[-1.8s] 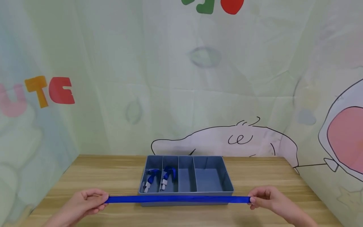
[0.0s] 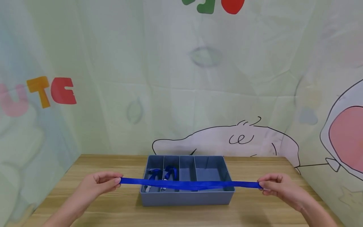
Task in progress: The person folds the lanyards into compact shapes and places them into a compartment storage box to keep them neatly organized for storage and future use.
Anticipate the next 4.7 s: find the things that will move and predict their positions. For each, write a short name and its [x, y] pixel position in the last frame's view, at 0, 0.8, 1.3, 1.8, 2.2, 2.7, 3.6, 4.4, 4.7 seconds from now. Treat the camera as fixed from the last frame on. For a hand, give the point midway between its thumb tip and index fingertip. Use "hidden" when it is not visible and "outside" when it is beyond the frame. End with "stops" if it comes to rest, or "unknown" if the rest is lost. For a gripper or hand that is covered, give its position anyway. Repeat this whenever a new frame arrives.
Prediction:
blue lanyard with white clip: [191, 185] [196, 199] [194, 210] [199, 211] [205, 209] [203, 208] [197, 196] [207, 198] [203, 199]
left hand: [117, 177] [151, 171] [174, 175] [191, 186] [194, 192] [194, 191] [170, 184] [169, 194] [164, 193]
right hand: [252, 182] [243, 172] [216, 176] [196, 186] [194, 183] [199, 185] [213, 199] [226, 190] [230, 199]

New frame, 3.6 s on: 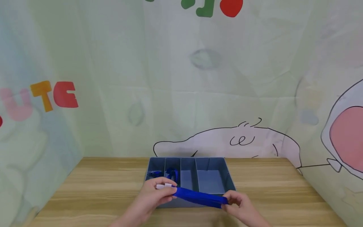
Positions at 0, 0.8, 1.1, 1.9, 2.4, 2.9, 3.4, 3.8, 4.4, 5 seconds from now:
blue lanyard with white clip: [199, 198] [208, 199] [204, 200] [201, 195] [199, 193] [200, 193] [203, 195] [209, 197] [209, 199] [209, 203]
left hand: [171, 186] [171, 196] [165, 194] [165, 194] [165, 192] [167, 191] [171, 189] [183, 190] [195, 195] [202, 199]
right hand: [214, 201] [227, 191] [231, 200] [225, 189] [228, 188] [228, 189] [226, 188] [228, 186] [214, 191] [205, 197]

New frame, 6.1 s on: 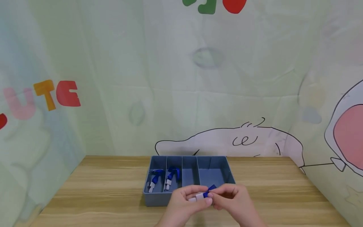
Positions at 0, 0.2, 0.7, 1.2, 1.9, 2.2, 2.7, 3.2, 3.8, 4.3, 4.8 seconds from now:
blue lanyard with white clip: [206, 194] [207, 195] [212, 200] [213, 202] [205, 200] [202, 201] [200, 199] [201, 200] [203, 200] stops
left hand: [202, 192] [202, 193] [198, 196] [196, 201] [187, 198] [182, 197] [182, 196] [183, 197] [187, 198] [194, 197] [198, 197]
right hand: [201, 192] [202, 195] [212, 196] [214, 192] [207, 194] [208, 200] [210, 195] [205, 190] [208, 195] [204, 197] [200, 194]

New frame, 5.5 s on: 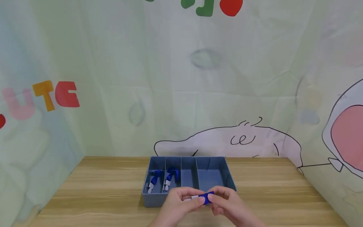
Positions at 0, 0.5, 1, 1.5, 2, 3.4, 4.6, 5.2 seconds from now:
blue lanyard with white clip: [206, 198] [208, 207] [207, 216] [203, 206] [198, 197] [191, 171] hidden hidden
left hand: [198, 194] [197, 204] [197, 214] [192, 205] [188, 198] [184, 172] [186, 174] [188, 170]
right hand: [199, 192] [203, 203] [202, 209] [225, 175] [223, 174] stops

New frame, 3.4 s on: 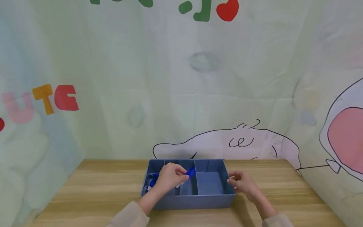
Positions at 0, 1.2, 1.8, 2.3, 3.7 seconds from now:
left hand: [182, 174] [185, 176] [187, 172] [161, 176] unknown
right hand: [221, 178] [220, 178] [220, 178] [229, 193] unknown

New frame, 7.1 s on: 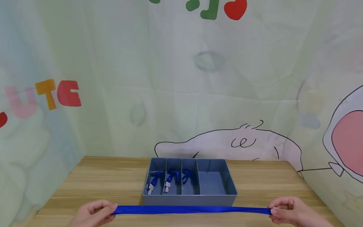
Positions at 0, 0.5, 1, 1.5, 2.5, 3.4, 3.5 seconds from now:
blue lanyard with white clip: [192, 209] [193, 211] [199, 219] [193, 211] [196, 214] [208, 205] [208, 205]
right hand: [263, 208] [262, 206] [263, 206] [262, 201] [240, 186] [204, 195] [203, 195]

